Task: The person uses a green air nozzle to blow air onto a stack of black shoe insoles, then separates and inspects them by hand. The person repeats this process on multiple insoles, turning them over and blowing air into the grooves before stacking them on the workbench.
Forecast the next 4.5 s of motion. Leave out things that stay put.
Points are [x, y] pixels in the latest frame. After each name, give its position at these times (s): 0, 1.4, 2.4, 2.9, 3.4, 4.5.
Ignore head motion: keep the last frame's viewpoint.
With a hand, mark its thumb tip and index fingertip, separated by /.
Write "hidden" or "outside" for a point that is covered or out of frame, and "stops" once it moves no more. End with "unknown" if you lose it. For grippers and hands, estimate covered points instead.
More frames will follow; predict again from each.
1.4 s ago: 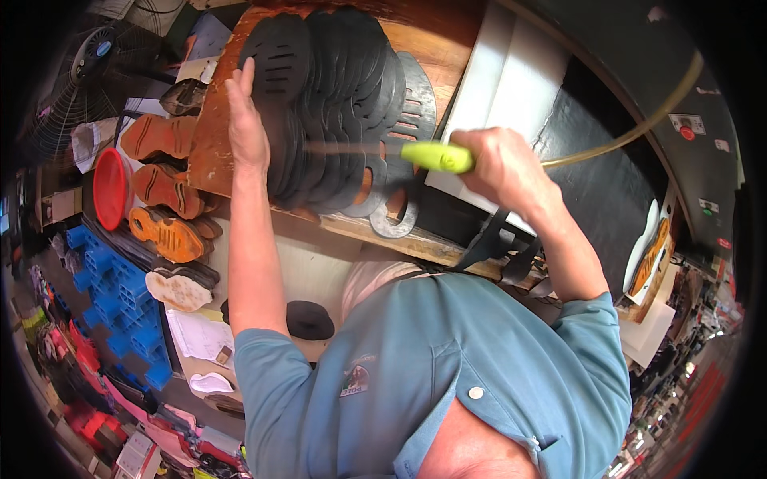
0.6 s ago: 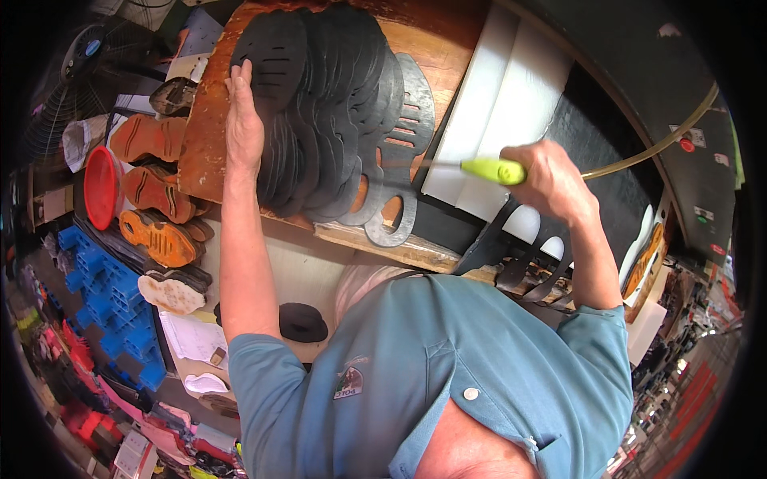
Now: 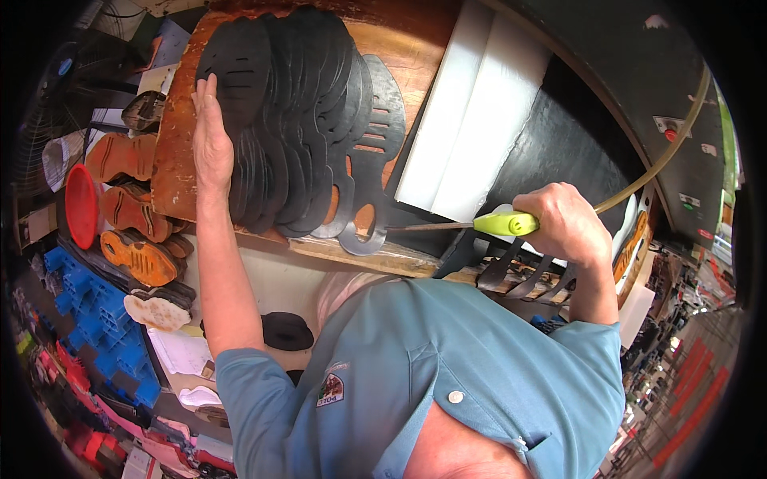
green air nozzle: [506, 224] outside stops
stack of black insoles: hidden [294, 121] [313, 97] [300, 49] [296, 124] [268, 168]
right hand: [527, 224]/[527, 220] [345, 62]/[387, 50] [336, 81]/[339, 44] [480, 35]/outside [371, 66]/[366, 50] [321, 188]/[307, 116]

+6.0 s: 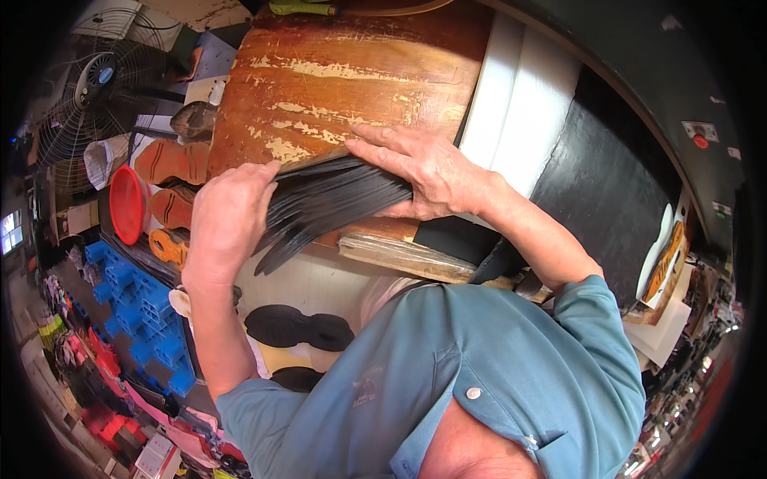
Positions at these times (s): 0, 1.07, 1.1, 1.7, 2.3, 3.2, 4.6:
single black slotted insole: hidden [321, 156] [320, 156] [320, 149] [224, 103] [301, 164] hidden
left hand: [270, 185]/[272, 163] [304, 179]/[298, 179] [305, 178]/[299, 180] [309, 162]/[312, 161] [215, 70]/[212, 84] [287, 197]/[282, 160] [89, 236]/[92, 225]
right hand: [383, 206]/[348, 139] [371, 196]/[364, 106] [371, 195]/[364, 107] [372, 198]/[369, 133] [375, 201]/[365, 139] [373, 195]/[354, 116] [376, 197]/[363, 133]

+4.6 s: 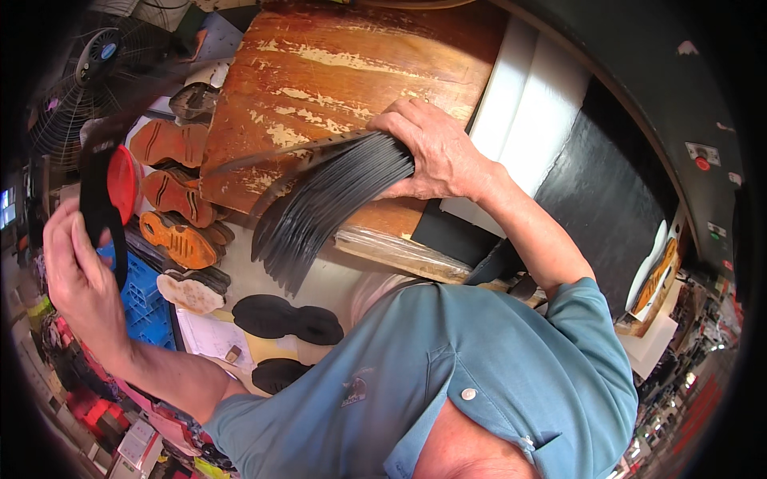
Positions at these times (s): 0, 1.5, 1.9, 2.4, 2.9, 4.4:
stack of black insoles: [326, 194] [331, 149] [332, 166] [340, 146] [350, 169] [346, 157]
left hand: [78, 216]/[82, 204] [353, 179]/[318, 106] [348, 188]/[327, 114] [323, 179]/[307, 111] [308, 199]/[297, 141] [319, 193]/[301, 135]
right hand: [377, 191]/[369, 125] [362, 189]/[370, 69] [372, 178]/[342, 109] [415, 167]/[412, 102] [422, 182]/[398, 115] [397, 169]/[382, 110]

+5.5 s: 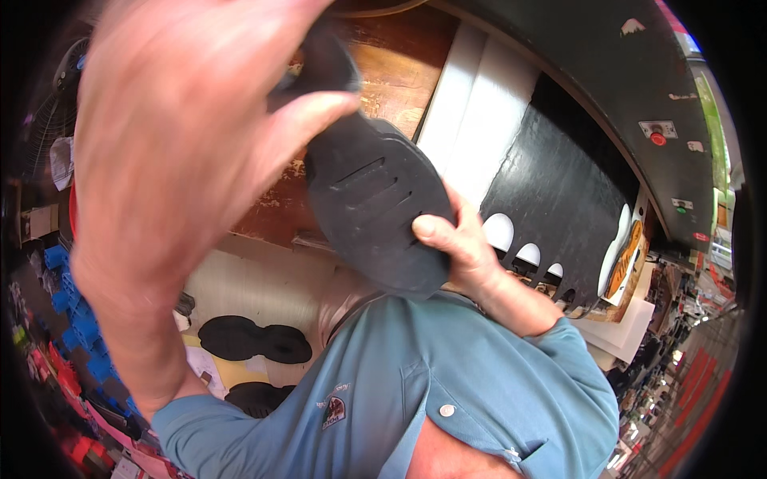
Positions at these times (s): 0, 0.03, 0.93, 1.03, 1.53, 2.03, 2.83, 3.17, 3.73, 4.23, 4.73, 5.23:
green air nozzle: [281, 6] [281, 6] [281, 6] [281, 6] [281, 6] [281, 6] [322, 55] [350, 91] [509, 216] [500, 210] [499, 202] [491, 200]
stack of black insoles: [360, 174] [365, 174] [368, 172] [355, 169] [391, 174] [384, 168] [368, 171] [367, 175] [367, 175] [341, 165] [354, 155] [345, 157]
left hand: [262, 112]/[289, 4] [271, 109]/outside [348, 203]/[321, 165] [344, 192]/[329, 165] [379, 208]/[345, 156] [401, 220]/[353, 148] [404, 218]/[356, 134] [266, 160]/[298, 102] [365, 195]/[337, 145] [295, 176]/[271, 143] [333, 174]/[293, 136] [312, 179]/[275, 135]
right hand: [413, 222]/[388, 180] [416, 222]/[386, 189] [370, 244]/[402, 186] [360, 252]/[391, 185] [376, 268]/[380, 221] [436, 191]/[442, 192] [382, 29]/[397, 35] [489, 199]/[497, 180] [501, 229]/[495, 192] [511, 216]/[504, 199] [507, 198]/[506, 192] [501, 196]/[498, 190]

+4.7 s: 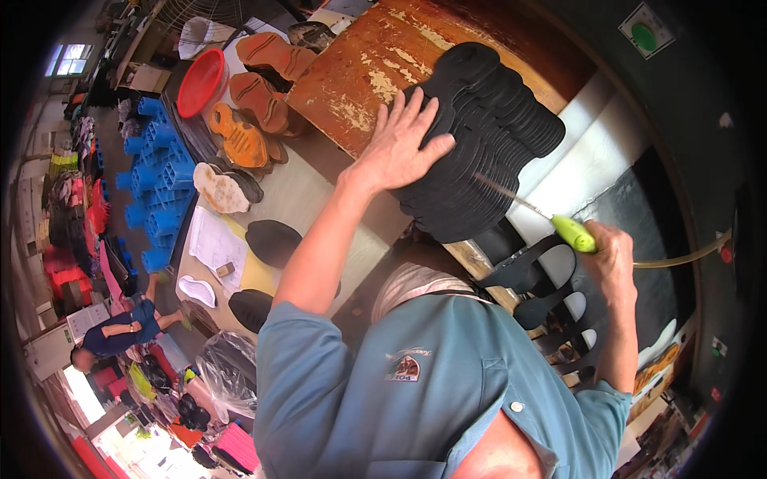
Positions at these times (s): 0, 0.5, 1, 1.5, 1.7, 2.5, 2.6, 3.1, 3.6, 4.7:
green air nozzle: [574, 234] [568, 228] [586, 235] [572, 244] [581, 241] [589, 258] [590, 264] [588, 258] [581, 276] [527, 140]
stack of black insoles: [470, 141] [461, 140] [462, 133] [450, 132] [448, 131] [444, 127] [443, 126] [438, 123] [435, 120] [430, 121]
left hand: [447, 143]/[426, 98] [426, 140]/[412, 90] [443, 172]/[426, 103] [437, 188]/[434, 114] [425, 175]/[423, 102] [415, 162]/[413, 94] unknown
right hand: [582, 241]/[583, 234] [577, 236]/[577, 229] [591, 248]/[592, 242] [585, 255]/[583, 247] [592, 246]/[596, 242] [598, 262]/[602, 260] [596, 270]/[602, 268] [596, 268]/[599, 263] [588, 279]/[595, 277] [539, 158]/[543, 152]

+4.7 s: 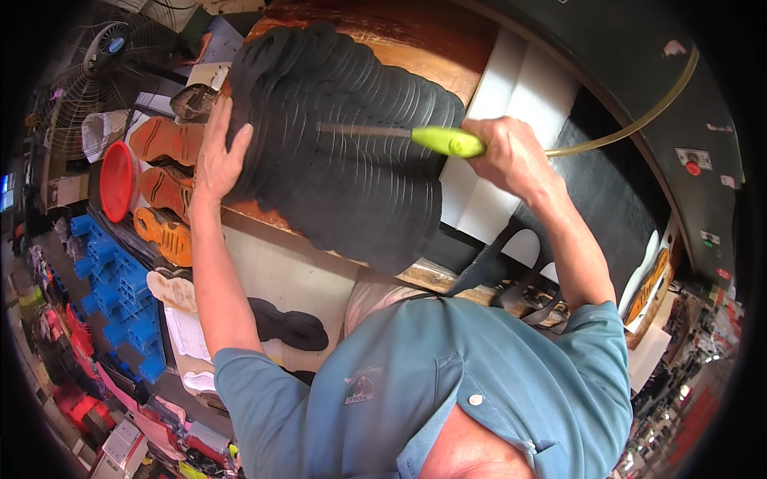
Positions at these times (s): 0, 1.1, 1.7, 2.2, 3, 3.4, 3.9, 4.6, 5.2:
green air nozzle: [448, 141] [395, 111] [522, 210] [541, 239] [452, 177] [471, 206] [555, 251] [468, 191] [474, 165]
stack of black insoles: [342, 146] [332, 145] [348, 151] [347, 152] [359, 153] stops
left hand: [249, 128]/[228, 98] [227, 106]/[226, 82] [250, 125]/[249, 98] [264, 137]/[262, 107] [278, 133]/[277, 103] [278, 132]/[278, 103] [279, 135]/[278, 106] [289, 133]/[292, 104] [290, 132]/[289, 104]
right hand: [466, 151]/[469, 142] [416, 123]/[417, 111] [540, 211]/[544, 205] [557, 244]/[560, 238] [474, 170]/[472, 164] [493, 203]/[494, 196] [567, 255]/[568, 249] [491, 202]/[490, 194] [489, 169]/[493, 162]

